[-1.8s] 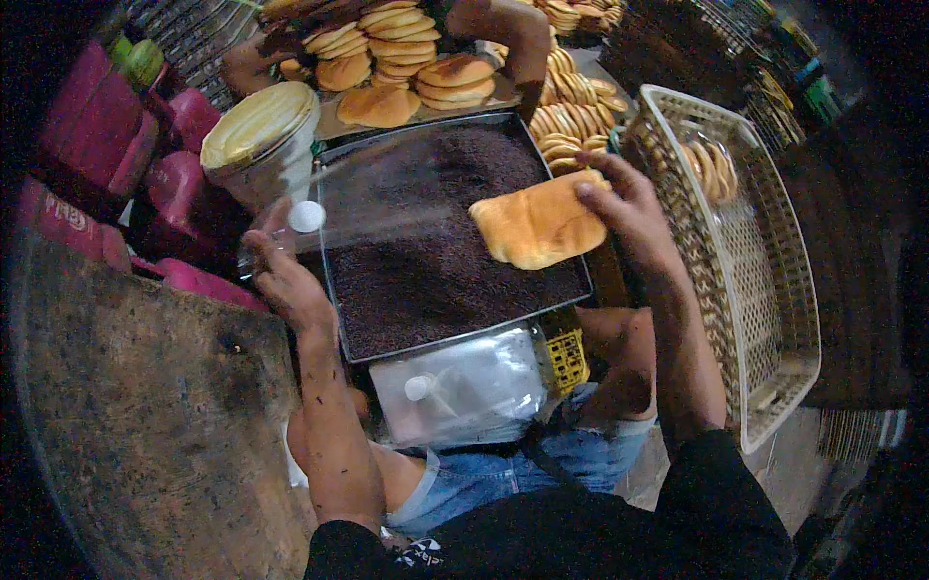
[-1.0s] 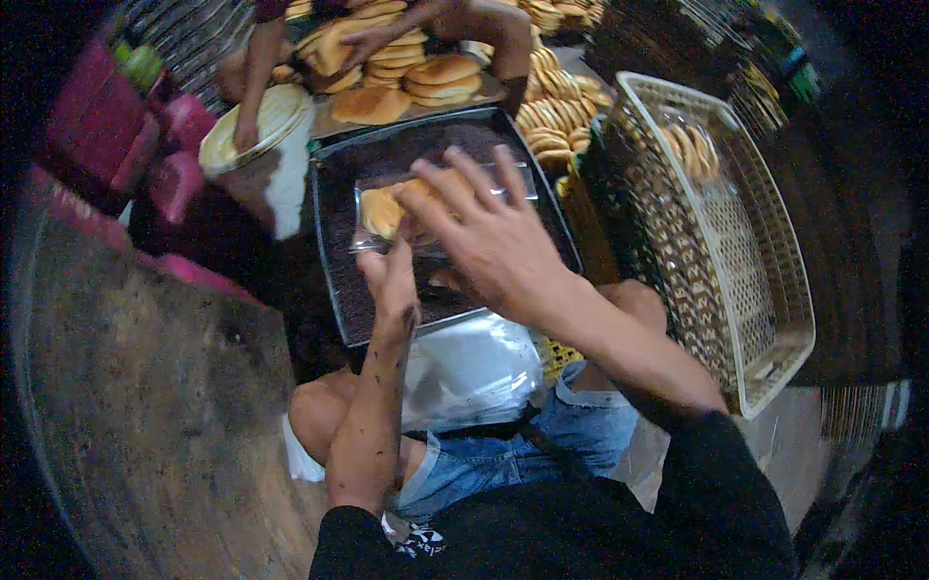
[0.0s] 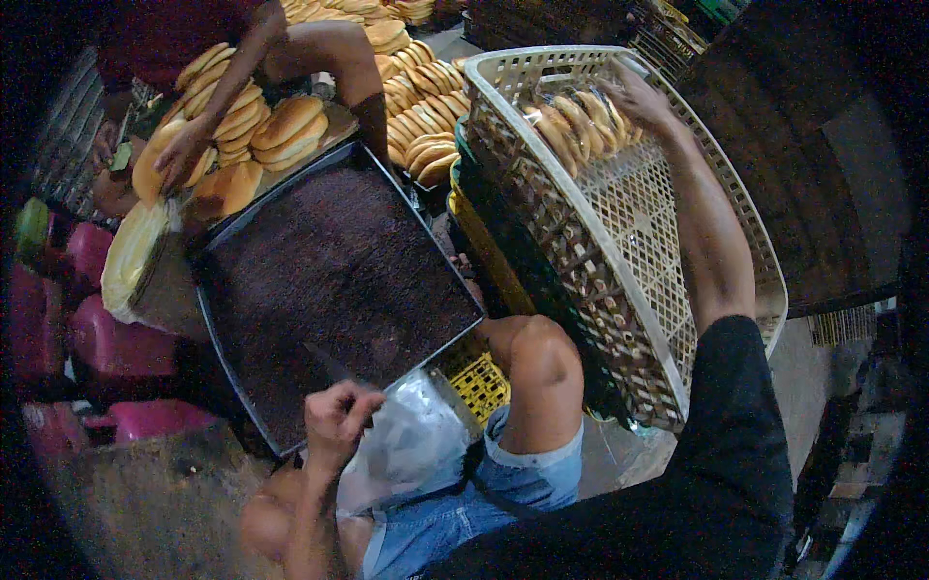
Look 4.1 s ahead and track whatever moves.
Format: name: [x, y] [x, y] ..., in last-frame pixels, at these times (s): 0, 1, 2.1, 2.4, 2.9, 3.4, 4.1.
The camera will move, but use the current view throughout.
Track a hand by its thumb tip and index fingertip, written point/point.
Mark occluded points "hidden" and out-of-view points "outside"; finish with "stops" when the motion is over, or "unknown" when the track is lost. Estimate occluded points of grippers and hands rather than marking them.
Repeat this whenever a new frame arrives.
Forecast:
golden folded bun: hidden hidden [308, 290] [340, 245] [392, 285] [367, 303] [237, 264]
clear plastic bag: [395, 432] [250, 466] [188, 369] [172, 382] [216, 368] [277, 351] [222, 328]
left hand: [378, 398]/[369, 409] [200, 384]/[217, 377] [132, 379]/[158, 353] [130, 405]/[157, 362] [150, 389]/[175, 352] [188, 380]/[203, 320] [224, 363]/[256, 317]
right hand: [588, 92]/[589, 67] [364, 374]/[370, 377] [312, 282]/[345, 242] [305, 277]/[370, 238] [412, 300]/[422, 281] [426, 259]/[429, 237] [298, 305]/[290, 242]

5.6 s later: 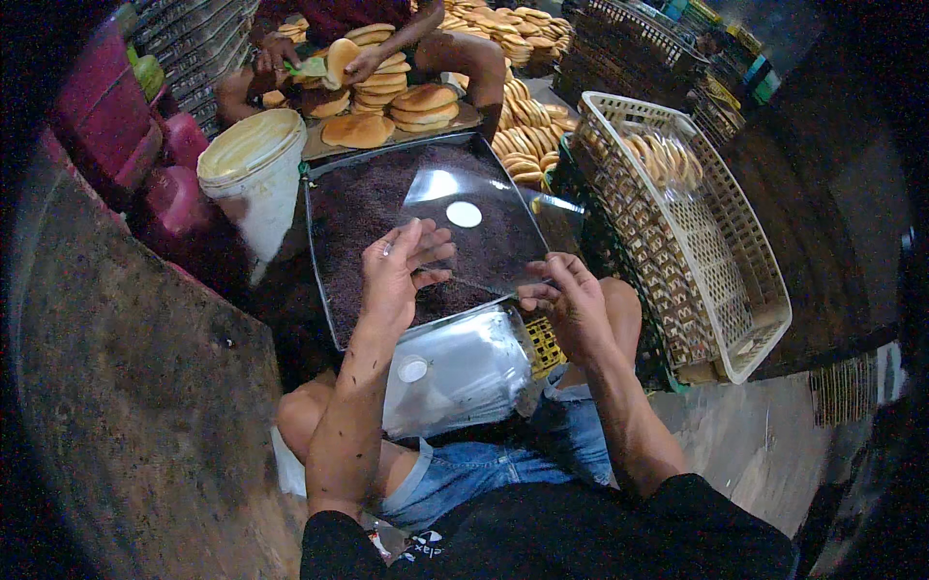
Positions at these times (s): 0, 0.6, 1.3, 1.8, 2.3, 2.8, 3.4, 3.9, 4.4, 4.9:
golden folded bun: hidden hidden [423, 173] [470, 211] [450, 207] [464, 198] [652, 153] hidden hidden hidden
clear plastic bag: [476, 232] [226, 235] [286, 288] [333, 237] [428, 224] [427, 211] [643, 152] hidden hidden hidden
clear plastic bag: [457, 371] [457, 371] [457, 371] [457, 371] [457, 371] [457, 371] [461, 371] [442, 202] [433, 231] [327, 190]
left hand: [410, 218]/[427, 227] [235, 208]/[257, 197] [217, 248]/[241, 238] [219, 234]/[249, 231] [395, 214]/[388, 199] [409, 205]/[429, 201] [485, 364]/[459, 376] [404, 219]/[451, 245] [349, 207]/[355, 213] [245, 222]/[263, 223]
right hand: [553, 257]/[543, 259] [519, 218]/[515, 219] [412, 195]/[460, 184] [511, 194]/[497, 190] [492, 203]/[494, 183] [492, 231]/[494, 169] [634, 166]/[636, 148] [505, 240]/[499, 240] [526, 232]/[520, 246] [427, 213]/[477, 191]

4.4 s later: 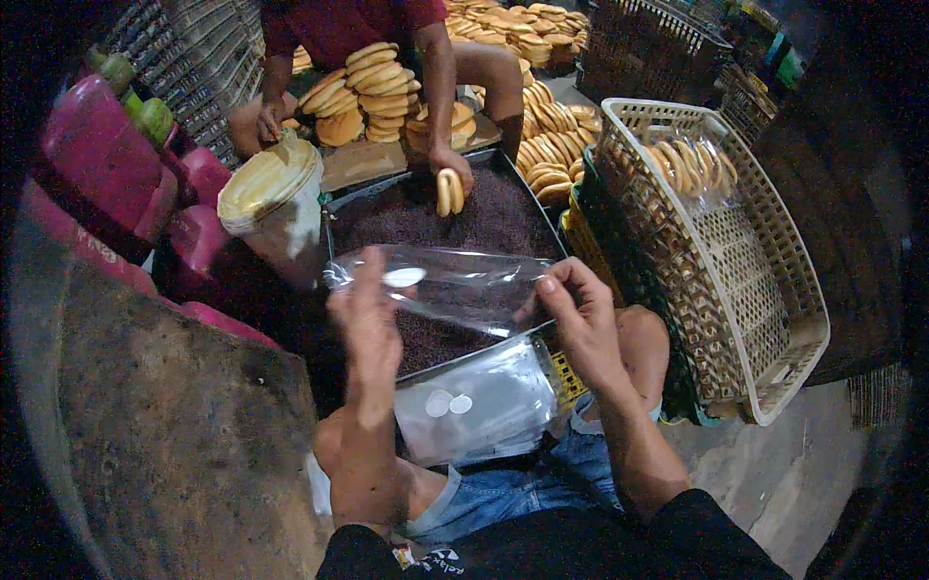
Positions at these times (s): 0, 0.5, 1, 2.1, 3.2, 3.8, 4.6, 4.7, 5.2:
golden folded bun: hidden [443, 205] [505, 261] [408, 259] [709, 245] stops
clear plastic bag: [443, 287] [330, 253] [318, 263] [419, 260] [709, 245] stops
golden folded bun: hidden hidden hidden hidden hidden [468, 210] [493, 190] [494, 209] [494, 259]
clear plastic bag: [476, 403] [476, 403] [476, 403] [476, 403] [420, 303] [484, 307] [387, 238] [378, 241] [484, 257]
left hand: [359, 260]/[368, 262] [260, 280]/[279, 275] [237, 302]/[269, 269] [374, 278]/[395, 257] [468, 321]/[459, 326] [420, 276]/[436, 291] [290, 248]/[327, 255] [281, 255]/[319, 252] [381, 256]/[407, 225]
right hand: [544, 279]/[539, 292] [449, 245]/[500, 218] [511, 268]/[527, 256] [448, 294]/[466, 232] [487, 308]/[482, 272] [546, 323]/[543, 330] [489, 216]/[519, 207] [511, 218]/[524, 214] [548, 244]/[541, 222]

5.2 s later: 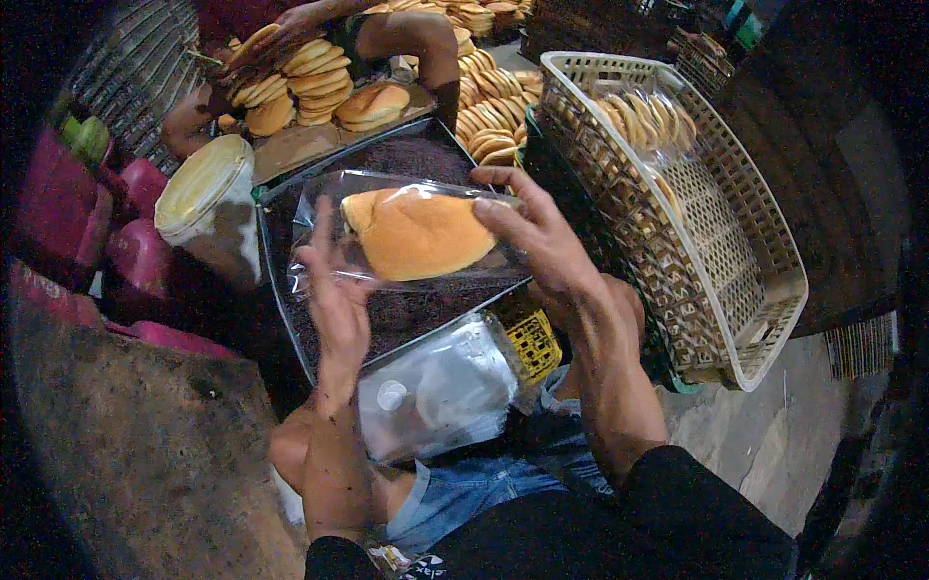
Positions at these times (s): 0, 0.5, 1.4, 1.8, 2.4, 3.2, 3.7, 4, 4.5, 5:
golden folded bun: [421, 233] [320, 253] [684, 197] stops
clear plastic bag: [406, 232] [312, 260] [684, 197] stops
golden folded bun: hidden hidden hidden hidden [423, 184] [421, 173] [435, 236] [355, 226] [473, 122] [705, 196]
clear plastic bag: [438, 389] [438, 389] [373, 281] [446, 261] [434, 263] [289, 265] [393, 238] [358, 235] [472, 122] [705, 196]
left hand: [296, 246]/[328, 208] [300, 264]/[308, 245] [453, 310]/[437, 309] [362, 259]/[373, 287] [414, 285]/[439, 286] [183, 295]/[217, 280] [284, 261]/[295, 226] [303, 263]/[320, 237] [399, 290]/[393, 299] [455, 378]/[427, 389]
right hand: [481, 210]/[475, 187] [364, 274]/[350, 214] [441, 301]/[445, 277] [513, 258]/[509, 259] [464, 259]/[452, 254] [422, 197]/[447, 183] [497, 217]/[491, 199] [416, 259]/[423, 208] [510, 159]/[526, 114] [676, 136]/[673, 111]

